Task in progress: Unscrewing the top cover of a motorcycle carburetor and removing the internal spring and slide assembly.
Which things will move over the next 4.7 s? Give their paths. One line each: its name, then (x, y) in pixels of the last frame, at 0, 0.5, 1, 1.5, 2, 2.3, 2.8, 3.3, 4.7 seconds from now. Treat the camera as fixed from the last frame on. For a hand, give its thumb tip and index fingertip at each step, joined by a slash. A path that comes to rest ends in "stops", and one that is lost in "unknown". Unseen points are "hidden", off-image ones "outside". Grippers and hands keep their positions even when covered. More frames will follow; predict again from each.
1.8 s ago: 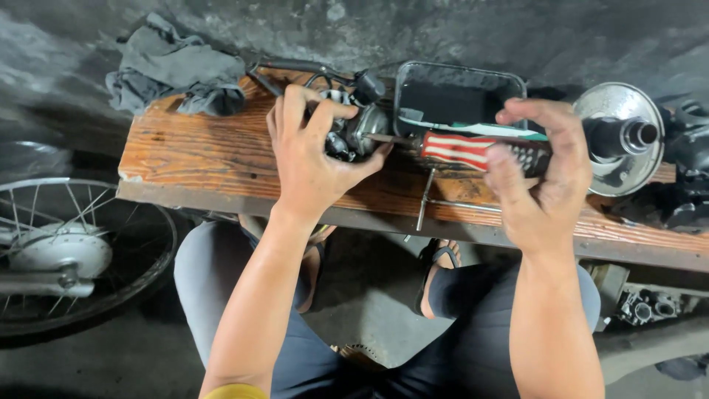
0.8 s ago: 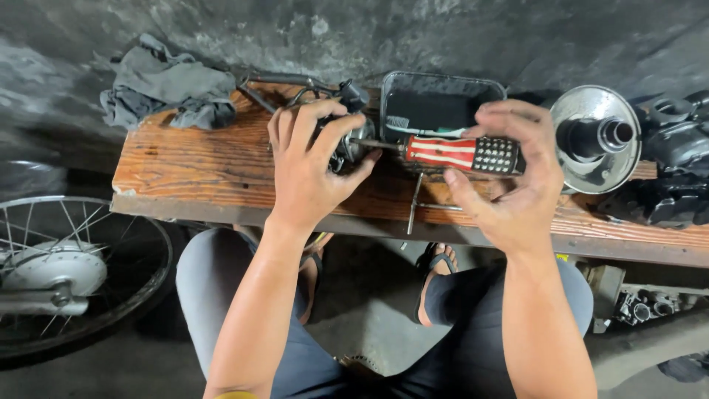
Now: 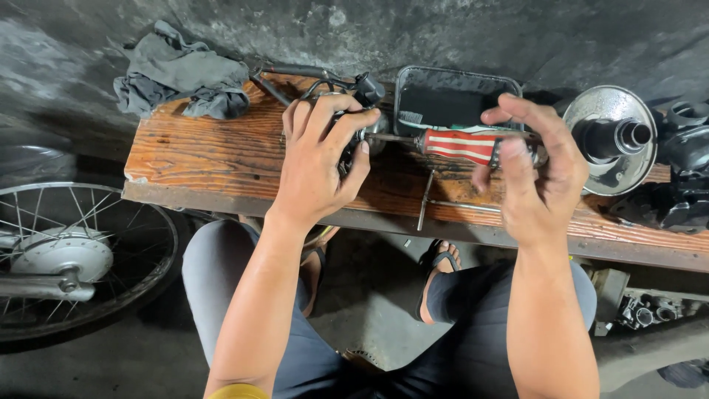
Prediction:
metal carburetor body with black hoses: (343, 116) (340, 118) (342, 119) (344, 119) (344, 120) (344, 120) (342, 118) (346, 115) (372, 95)
round metal carburetor top cover: (376, 132) (374, 131) (376, 131) (376, 130) (377, 131) (377, 130) (377, 128) (380, 118) (381, 88)
stars-and-stripes handled screwdriver: (458, 145) (455, 143) (455, 146) (457, 142) (460, 143) (459, 144) (464, 144) (495, 139) (515, 141)
left hand: (363, 146)/(374, 115) (362, 144)/(367, 122) (364, 146)/(368, 122) (362, 144)/(367, 123) (362, 144)/(369, 123) (363, 144)/(369, 125) (370, 141)/(372, 129) (385, 141)/(383, 130) (363, 120)/(373, 55)
right hand: (506, 140)/(508, 103) (480, 170)/(524, 99) (506, 148)/(519, 103) (482, 170)/(526, 98) (501, 172)/(537, 96) (497, 168)/(534, 97) (515, 149)/(525, 116) (558, 144)/(562, 116) (575, 147)/(581, 125)

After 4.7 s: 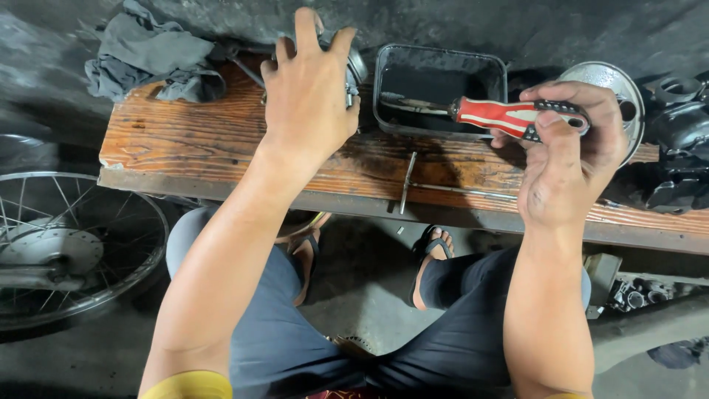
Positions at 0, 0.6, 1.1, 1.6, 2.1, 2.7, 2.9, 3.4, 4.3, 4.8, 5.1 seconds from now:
metal carburetor body with black hoses: (346, 72) (300, 101) (314, 97) stops
round metal carburetor top cover: (354, 64) (328, 77) (334, 133) stops
stars-and-stripes handled screwdriver: (487, 114) (473, 115) (453, 129) (422, 181) (420, 184) (420, 183) (420, 183) (418, 181) (406, 183) (401, 179) (404, 178)
left hand: (338, 99)/(344, 29) (339, 114)/(311, 49) (335, 156)/(327, 98) (341, 151)/(335, 100) (341, 148)/(333, 102) (343, 148)/(334, 102) (343, 147)/(334, 102) (352, 140)/(333, 102) stops
right hand: (548, 118)/(555, 94) (531, 118)/(537, 100) (477, 154)/(507, 137) (438, 203)/(461, 197) (436, 200)/(459, 196) (441, 200)/(460, 192) (441, 199)/(462, 192) (435, 200)/(458, 195) (391, 216)/(419, 169) (419, 208)/(419, 185) (431, 202)/(426, 184)

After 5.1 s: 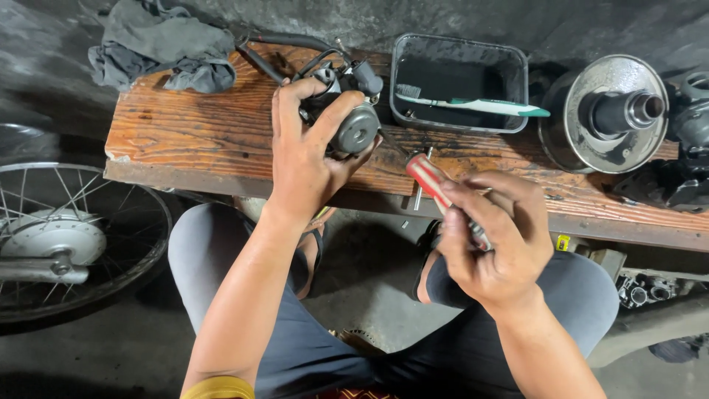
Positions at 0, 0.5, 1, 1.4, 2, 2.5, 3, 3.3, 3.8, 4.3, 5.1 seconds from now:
left hand: (371, 139)/(358, 97) (371, 141)/(358, 97) (371, 138)/(359, 98) (370, 139)/(359, 97) (377, 142)/(369, 99) (376, 143)/(367, 100) (376, 144)/(367, 102) (377, 144)/(366, 102) (380, 145)/(368, 104) (370, 145)/(368, 103) (375, 136)/(367, 110)
right hand: (456, 206)/(454, 188) (434, 219)/(451, 195) (429, 223)/(467, 189) (444, 212)/(478, 191) (414, 224)/(462, 188) (443, 218)/(455, 196) (431, 221)/(479, 187) (430, 217)/(476, 186) (447, 221)/(463, 196) (437, 217)/(471, 183) (444, 229)/(445, 207)

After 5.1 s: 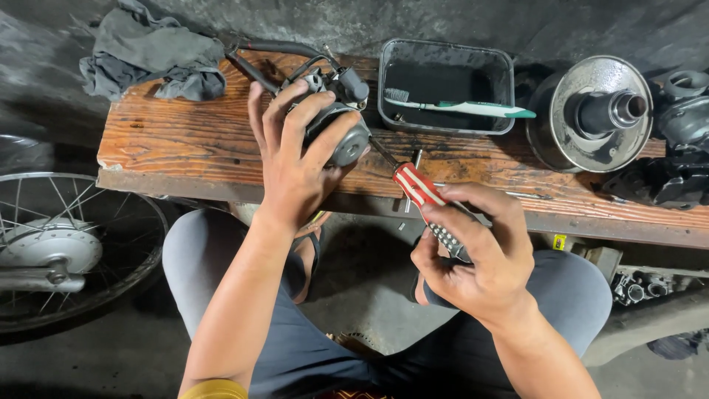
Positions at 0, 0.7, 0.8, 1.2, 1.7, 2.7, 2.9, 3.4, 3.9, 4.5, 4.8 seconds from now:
round metal carburetor top cover: (350, 144) (351, 143) (350, 142) (350, 142) (351, 143) (350, 146) (354, 151) (372, 156) (380, 158) (357, 149) (334, 144)
stars-and-stripes handled screwdriver: (418, 188) (420, 187) (423, 186) (424, 186) (423, 186) (422, 189) (439, 194) (474, 182) (496, 180) (489, 158) (442, 148)
left hand: (365, 140)/(356, 114) (365, 141)/(357, 111) (364, 142)/(357, 110) (368, 145)/(357, 109) (370, 147)/(358, 111) (377, 150)/(357, 116) (379, 152)/(360, 118) (384, 156)/(376, 123) (386, 163)/(386, 121) (375, 140)/(359, 111) (359, 138)/(331, 108)
right hand: (434, 229)/(433, 207) (437, 216)/(438, 197) (418, 219)/(452, 186) (433, 212)/(471, 178) (435, 213)/(445, 199) (442, 225)/(449, 210) (460, 228)/(478, 220) (496, 204)/(529, 188) (535, 198)/(565, 181) (517, 174)/(547, 155) (460, 171)/(480, 155)

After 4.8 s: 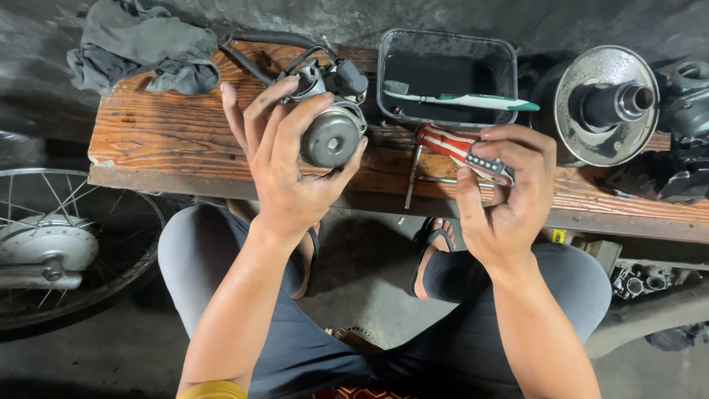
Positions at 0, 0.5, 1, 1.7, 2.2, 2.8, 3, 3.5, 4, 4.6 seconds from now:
round metal carburetor top cover: (331, 139) (344, 143) (367, 141) (376, 145) (385, 151) (448, 82) (444, 67) (424, 83) stops
stars-and-stripes handled screwdriver: (445, 144) (495, 155) (496, 156) (471, 153) stops
long metal coil spring: hidden hidden hidden hidden (347, 112) (323, 164) (336, 149) (372, 176) (460, 51) (421, 30)
left hand: (358, 132)/(328, 101) (367, 133)/(338, 102) (392, 147)/(372, 99) (390, 139)/(376, 101) (373, 139)/(385, 96) (351, 128)/(341, 121) (354, 134)/(331, 115) (349, 146)/(341, 134) (424, 62)/(433, 35) (419, 0)/(414, 2)
right hand: (463, 167)/(485, 150) (523, 163)/(549, 145) (519, 188)/(536, 166) (469, 163)/(481, 146) (371, 187)/(395, 126) (433, 110)/(452, 60) (427, 87)/(439, 45) (384, 243)/(352, 150) (486, 81)/(507, 19) (471, 91)/(478, 53)

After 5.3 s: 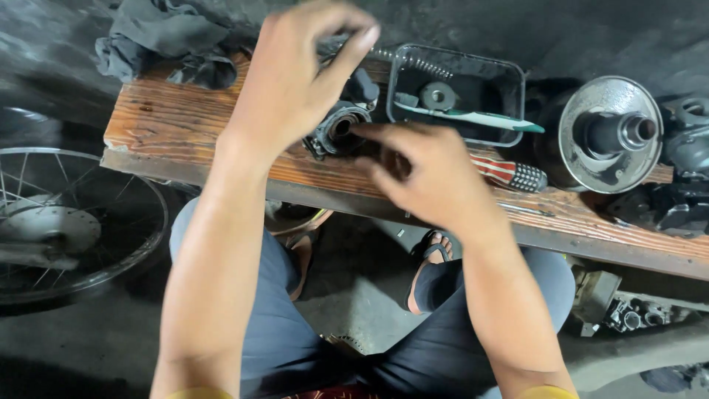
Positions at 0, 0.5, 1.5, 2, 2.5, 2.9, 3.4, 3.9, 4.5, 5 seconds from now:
metal carburetor body with black hoses: (347, 105) (345, 98) (343, 93) (342, 100) (332, 99) (326, 100) (339, 102) (332, 106) stops
stars-and-stripes handled screwdriver: (485, 168) (485, 168) (485, 168) (485, 168) (485, 168) (485, 168) (485, 168) (483, 166) (467, 171) (477, 147)
black diaphragm slide assembly: (342, 129) (341, 130) (333, 135) (349, 168) (485, 83) (451, 85) stops
left hand: (370, 37)/(370, 25) (336, 81)/(352, 69) (333, 73)/(349, 65) (332, 75)/(347, 68) (330, 72)/(340, 66) (343, 137)/(318, 66) (359, 165)/(348, 77) (338, 167)/(323, 70) (363, 150)/(354, 72) (355, 151)/(353, 82)
right hand: (366, 167)/(358, 131) (330, 152)/(338, 137) (343, 113)/(338, 119) (358, 141)/(366, 142) (506, 80)/(514, 75) (476, 91)/(478, 79) (499, 133)/(497, 97) (500, 183)/(512, 154) (468, 193)/(486, 157) (478, 162)/(540, 134)

